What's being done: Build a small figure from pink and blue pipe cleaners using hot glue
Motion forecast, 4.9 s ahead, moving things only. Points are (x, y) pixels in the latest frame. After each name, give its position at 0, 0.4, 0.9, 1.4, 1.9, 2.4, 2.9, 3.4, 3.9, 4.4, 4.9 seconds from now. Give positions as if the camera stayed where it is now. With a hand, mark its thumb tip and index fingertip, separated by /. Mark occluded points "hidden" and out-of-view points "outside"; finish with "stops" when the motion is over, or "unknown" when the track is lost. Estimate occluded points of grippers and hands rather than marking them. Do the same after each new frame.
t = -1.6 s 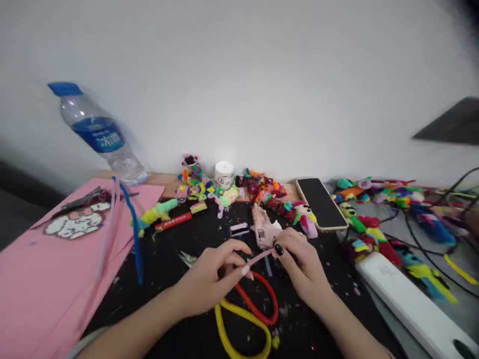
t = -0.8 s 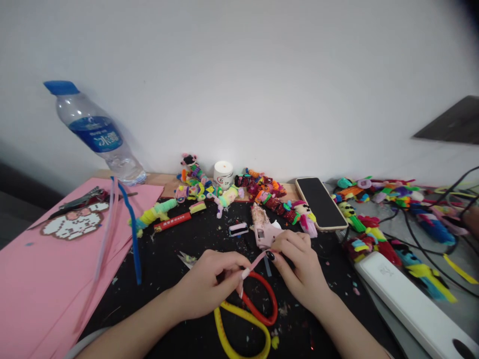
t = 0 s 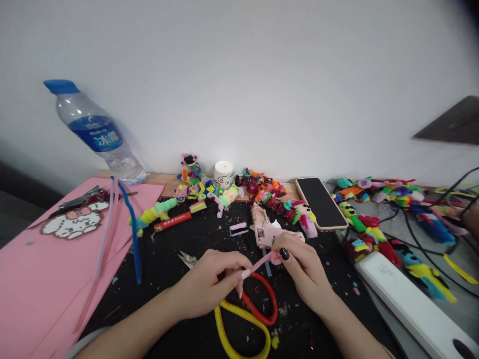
pink pipe cleaner with coiled end: (262, 261) (263, 262) (263, 264) (262, 264) (260, 265) (259, 266) (259, 269) (258, 270) (258, 270) (258, 272) (256, 252)
left hand: (248, 270)/(255, 277) (249, 273)/(254, 281) (248, 271)/(253, 281) (249, 270)/(253, 278) (249, 271)/(253, 279) (249, 272)/(254, 280) (250, 275)/(255, 282) (250, 275)/(254, 283) (249, 278)/(254, 286) (248, 278)/(255, 284) (238, 260)/(249, 266)
right hand: (281, 250)/(276, 266) (283, 252)/(263, 259) (279, 258)/(262, 264) (272, 263)/(259, 263) (270, 267)/(260, 265) (267, 272)/(260, 266) (264, 274)/(261, 269) (260, 275)/(262, 270) (259, 275)/(264, 271) (255, 274)/(263, 272) (267, 256)/(258, 247)

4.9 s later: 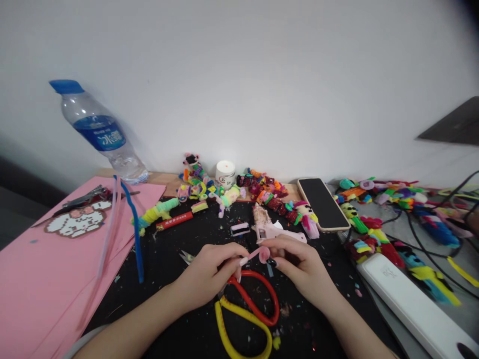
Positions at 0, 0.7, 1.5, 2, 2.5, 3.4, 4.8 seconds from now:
pink pipe cleaner with coiled end: (257, 252) (256, 259) (256, 252) (256, 256) (257, 258) (257, 261) (255, 262)
left hand: (240, 260)/(251, 266) (245, 264)/(253, 272) (241, 263)/(251, 266) (243, 267)/(252, 273) (244, 272)/(253, 279) (251, 271)/(255, 282) (249, 274)/(254, 282)
right hand: (268, 256)/(260, 247) (265, 264)/(260, 263) (266, 256)/(266, 264) (264, 260)/(265, 270) (263, 261)/(267, 275) (261, 264)/(267, 283) (259, 263)/(263, 281)

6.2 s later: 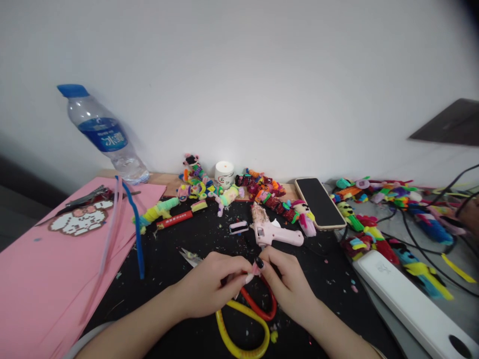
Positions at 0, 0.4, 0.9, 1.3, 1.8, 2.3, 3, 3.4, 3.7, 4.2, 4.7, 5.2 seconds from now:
pink pipe cleaner with coiled end: (255, 269) (253, 249) (251, 271) (273, 289) (313, 284) (323, 278) (312, 277) (313, 280) (313, 280) (309, 290) (313, 287) (313, 278)
small lilac and black pipe cleaner figure piece: (239, 227) (239, 227) (239, 227) (239, 227) (239, 227) (237, 236) (236, 242) (237, 242) (237, 246) (235, 242) (238, 240) (238, 243)
left hand: (249, 277)/(255, 283) (245, 257)/(246, 267) (236, 235)/(235, 242) (250, 253)/(245, 260) (234, 239)/(241, 220) (230, 243)/(237, 235) (236, 248)/(234, 241) (235, 250)/(242, 228) (239, 253)/(246, 237) (241, 244)/(239, 243) (239, 238)/(239, 229) (243, 242)/(247, 240)
right hand: (260, 260)/(264, 276) (271, 251)/(260, 261) (266, 254)/(272, 275) (256, 275)/(256, 275) (276, 250)/(275, 265) (280, 242)/(281, 260) (269, 254)/(273, 271) (269, 256)/(271, 271) (268, 256)/(271, 273) (264, 261)/(266, 277) (266, 258)/(268, 273) (268, 256)/(270, 273)

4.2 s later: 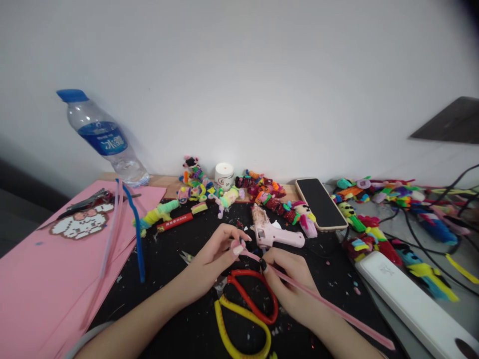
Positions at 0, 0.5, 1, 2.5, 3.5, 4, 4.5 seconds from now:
pink pipe cleaner with coiled end: (311, 293) (314, 290) (314, 281) (319, 278) (319, 255) (285, 231) (313, 249)
pale pink hot glue gun: (269, 232) (269, 232) (269, 232) (269, 232) (269, 232) (269, 233) (288, 231)
left hand: (241, 246)/(239, 246) (239, 241)/(239, 231) (244, 245)/(248, 242) (244, 253)/(250, 245) (236, 248)/(240, 227) (231, 233)/(233, 232) (232, 234)/(232, 231)
right hand: (265, 264)/(267, 280) (266, 260)/(269, 276) (269, 258)/(271, 276) (272, 253)/(273, 269) (278, 246)/(272, 253) (280, 243)/(274, 222) (281, 234)/(280, 224)

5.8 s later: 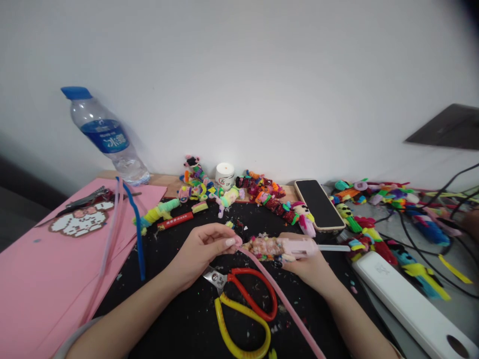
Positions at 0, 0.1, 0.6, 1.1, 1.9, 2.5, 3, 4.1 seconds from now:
pink pipe cleaner with coiled end: (281, 294) (284, 294) (293, 293) (294, 293) (294, 293) (294, 294) (290, 296) (283, 296)
right hand: (274, 259)/(290, 257) (275, 260)/(290, 258) (275, 258)/(288, 258) (278, 259)/(288, 258) (278, 258)/(283, 253) (279, 256)/(283, 253) (278, 255)/(280, 249) (278, 257)/(282, 253)

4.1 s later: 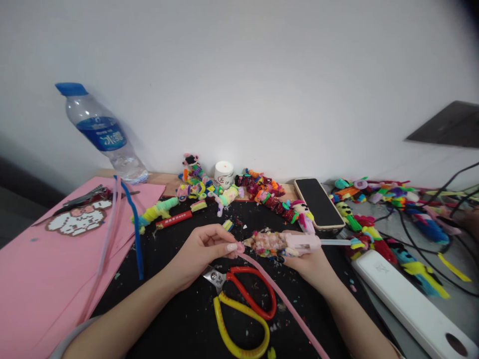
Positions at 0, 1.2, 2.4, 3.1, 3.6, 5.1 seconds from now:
pink pipe cleaner with coiled end: (281, 295) (276, 300) (274, 302) (276, 301) (298, 291) (321, 269)
pale pink hot glue gun: (287, 242) (285, 245) (284, 246) (278, 231) (260, 234) (262, 235)
left hand: (238, 246)/(233, 245) (240, 251)/(225, 239) (240, 253)/(225, 239) (241, 252)/(225, 236) (238, 239)/(220, 231) (245, 259)/(227, 242)
right hand: (277, 256)/(281, 252) (277, 258)/(285, 256) (275, 260)/(290, 258) (275, 240)/(272, 230) (276, 245)/(267, 222) (269, 259)/(267, 269)

